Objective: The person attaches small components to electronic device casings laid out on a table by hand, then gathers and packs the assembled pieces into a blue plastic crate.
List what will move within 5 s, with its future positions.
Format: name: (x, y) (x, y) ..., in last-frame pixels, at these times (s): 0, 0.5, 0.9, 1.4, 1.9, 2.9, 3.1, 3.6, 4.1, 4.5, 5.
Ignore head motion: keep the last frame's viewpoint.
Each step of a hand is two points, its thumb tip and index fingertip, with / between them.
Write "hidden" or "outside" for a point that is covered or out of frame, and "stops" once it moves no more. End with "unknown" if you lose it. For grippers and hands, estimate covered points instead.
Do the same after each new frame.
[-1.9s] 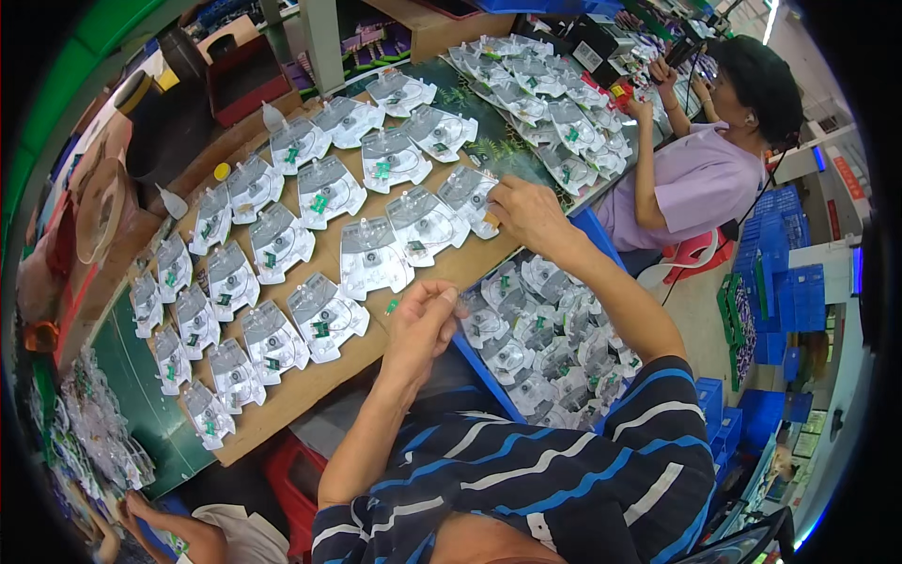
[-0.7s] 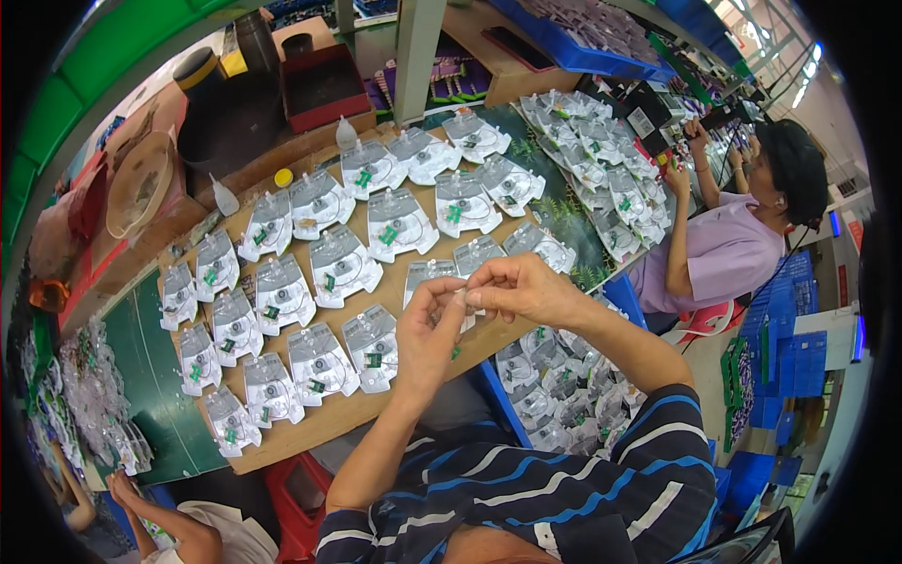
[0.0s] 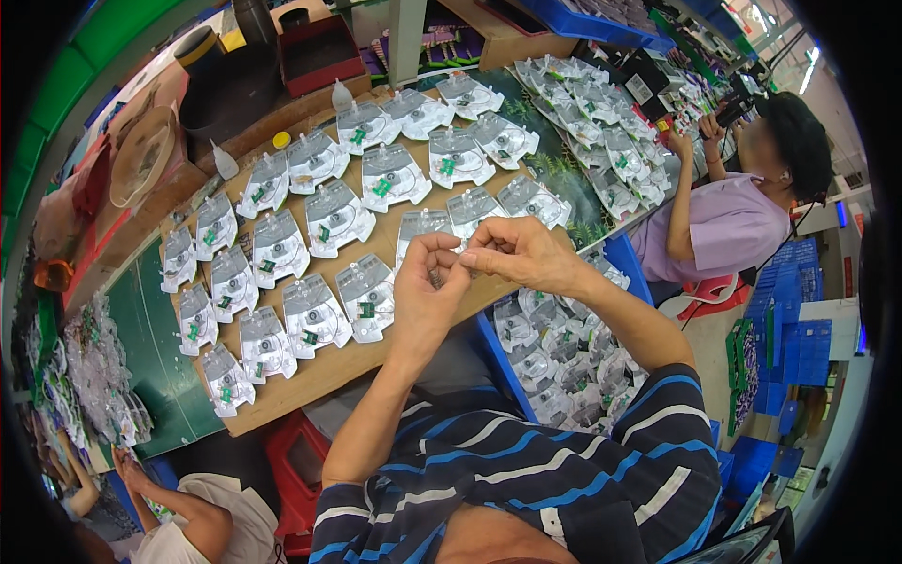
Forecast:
small white component: (459, 254) (485, 261) (508, 131) hidden hidden hidden hidden hidden hidden hidden hidden
small white component: hidden hidden hidden hidden hidden hidden hidden hidden (447, 278) (457, 268) (481, 179)
left hand: (464, 259)/(455, 241) (461, 262)/(474, 260) (474, 283)/(484, 277) (450, 290)/(457, 279) (437, 281)/(424, 257) (423, 265)/(434, 274) (413, 272)/(424, 267) (404, 276)/(417, 269) (427, 268)/(433, 268) (444, 264)/(450, 264) (460, 276)/(466, 268)
right hand: (470, 256)/(475, 257) (494, 255)/(484, 245) (508, 126)/(508, 116) (479, 103)/(485, 101) (441, 221)/(462, 244) (443, 114)/(444, 109) (434, 115)/(437, 112) (431, 119)/(438, 109) (447, 265)/(454, 279) (467, 265)/(468, 285) (486, 181)/(485, 175)

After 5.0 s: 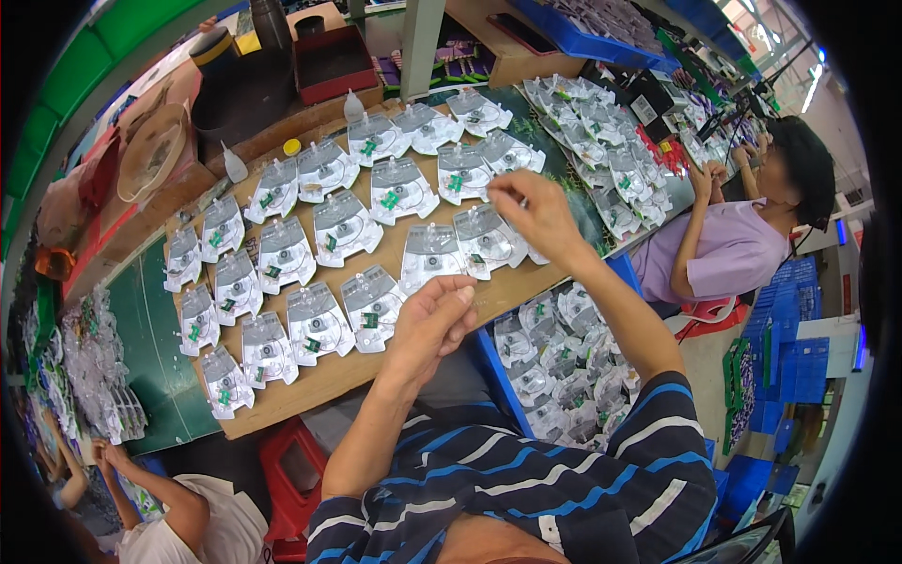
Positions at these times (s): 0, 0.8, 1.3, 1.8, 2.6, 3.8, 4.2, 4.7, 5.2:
left hand: (466, 291)/(472, 282) (457, 309)/(464, 303) (466, 315)/(475, 300) (442, 313)/(459, 295) (419, 308)/(431, 272) (428, 315)/(442, 308) (441, 313)/(444, 311) (445, 319)/(447, 334) (434, 347)/(442, 343)
right hand: (494, 198)/(493, 192) (479, 305)/(476, 296) (512, 255)/(512, 246) (496, 245)/(508, 239) (478, 263)/(488, 260) (454, 314)/(452, 312) (460, 300)/(461, 326) (460, 294)/(458, 287) (444, 274)/(454, 268)

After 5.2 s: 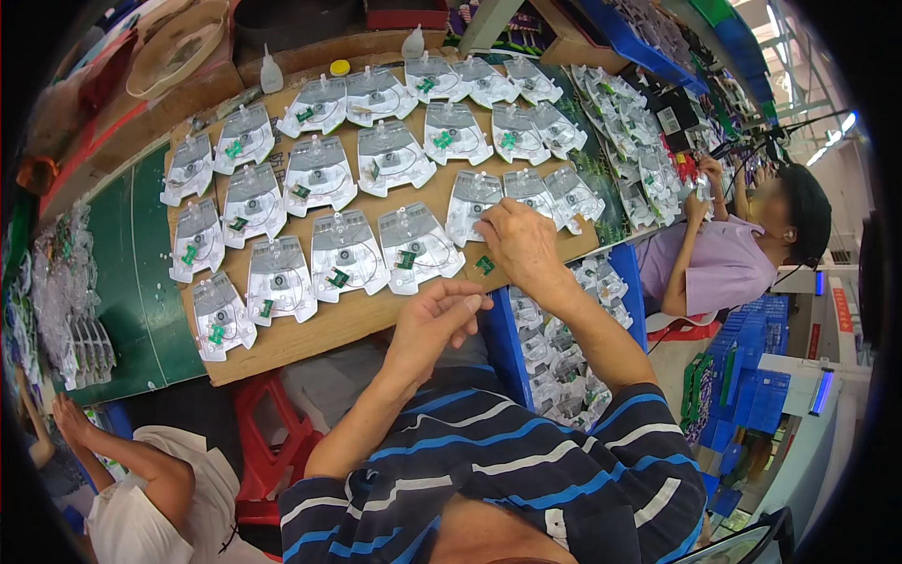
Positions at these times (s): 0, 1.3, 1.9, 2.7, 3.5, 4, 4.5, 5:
left hand: (474, 294)/(480, 292) (424, 239)/(449, 226) (415, 224)/(431, 203) (431, 255)/(450, 237) (432, 268)/(453, 253) (444, 276)/(463, 262) stops
right hand: (483, 225)/(492, 222) (463, 148)/(473, 145) (437, 255)/(433, 236) (442, 88)/(451, 89) (394, 8)/(410, 13) (372, 13)/(380, 20) (364, 17)/(376, 23) (368, 3)/(379, 5)

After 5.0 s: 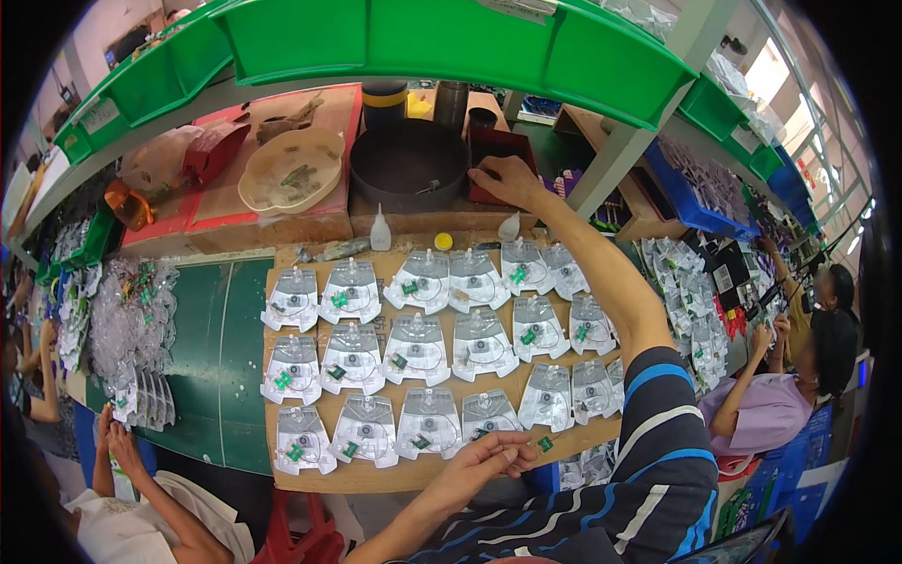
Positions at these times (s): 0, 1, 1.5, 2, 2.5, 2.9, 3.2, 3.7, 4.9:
bunch of tiny components: hidden (483, 407) (505, 417) (512, 427) (525, 459) (503, 484) (488, 480) (492, 471) (476, 447)
left hand: (511, 449)/(528, 439) (470, 386)/(494, 368) (493, 411)/(499, 406) (502, 421)/(507, 418) (523, 451)/(527, 461) (492, 484)/(501, 475) (481, 479)/(489, 469) (481, 474)/(490, 461) (465, 445)/(480, 446)
right hand: (472, 174)/(480, 173) (497, 412)/(486, 393) (517, 416)/(512, 404) (528, 420)/(529, 423) (559, 440)/(560, 431) (529, 442)/(529, 433) (505, 439)/(508, 433) (505, 445)/(515, 440) (497, 436)/(493, 428)

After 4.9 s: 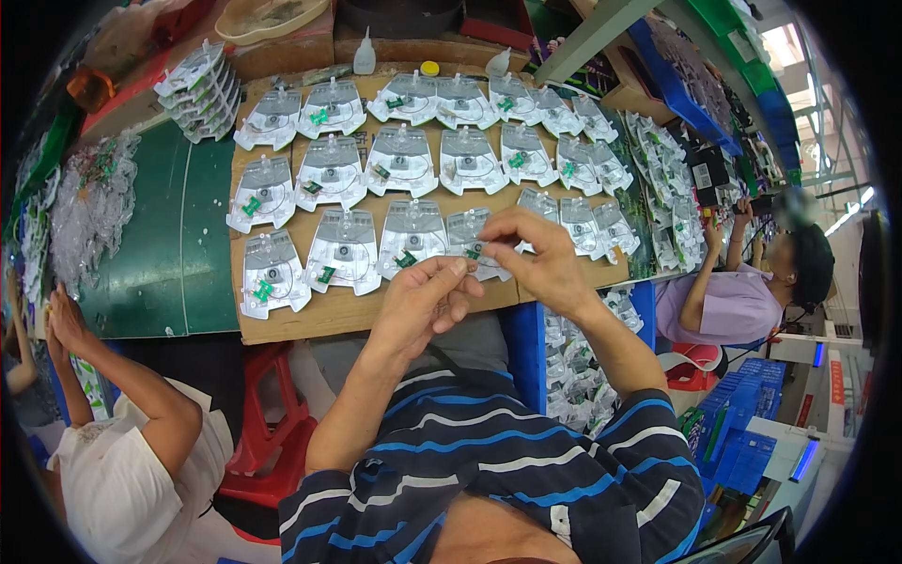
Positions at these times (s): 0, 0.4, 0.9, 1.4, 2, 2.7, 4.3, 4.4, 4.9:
bunch of tiny components: (469, 265) (463, 264) (454, 263) (472, 269) (451, 254) (424, 235) hidden hidden hidden
left hand: (458, 261)/(472, 267) (461, 286)/(476, 277) (445, 260)/(457, 257) (464, 267)/(468, 260) (448, 254)/(465, 250) (409, 227)/(432, 217) (403, 251)/(421, 250) (401, 249)/(422, 248) (420, 281)/(434, 268)
right hand: (494, 248)/(490, 238) (488, 176)/(490, 168) (480, 169)/(494, 168) (478, 256)/(487, 277) (477, 114)/(481, 111) (442, 224)/(446, 224) (414, 124)/(424, 122) (416, 215)/(416, 210) (431, 184)/(430, 172)

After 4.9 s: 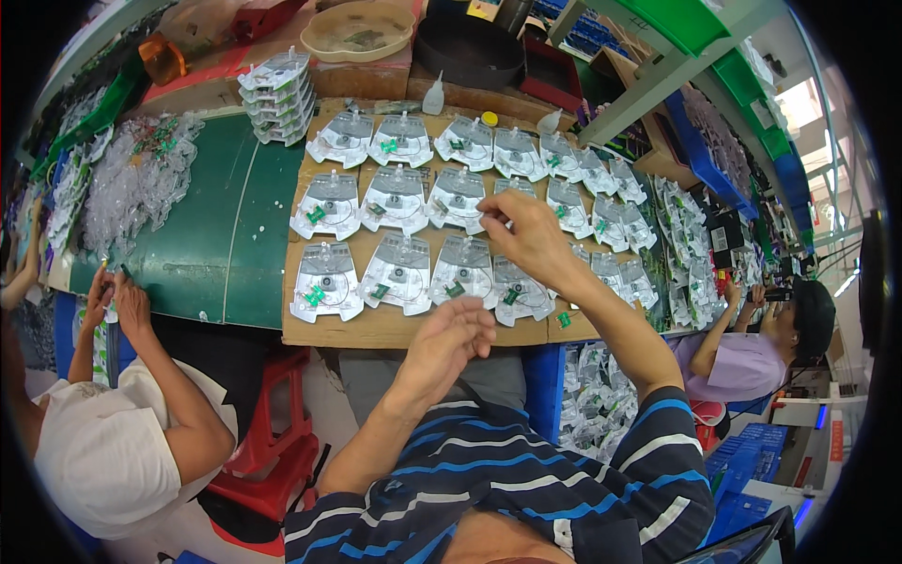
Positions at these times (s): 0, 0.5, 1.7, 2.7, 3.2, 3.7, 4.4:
small metal component: hidden hidden (492, 331) (473, 284) (468, 282) hidden hidden
left hand: (466, 308)/(478, 299) (472, 336)/(480, 328) (486, 334)/(487, 329) (473, 321)/(470, 326) (478, 318)/(473, 319) (482, 318)/(474, 317) (477, 327)/(477, 327)
right hand: (485, 222)/(485, 212) (465, 214)/(474, 212) (506, 331)/(501, 326) (482, 286)/(482, 279) (476, 287)/(482, 282) (475, 287)/(483, 286) (482, 290)/(491, 279)

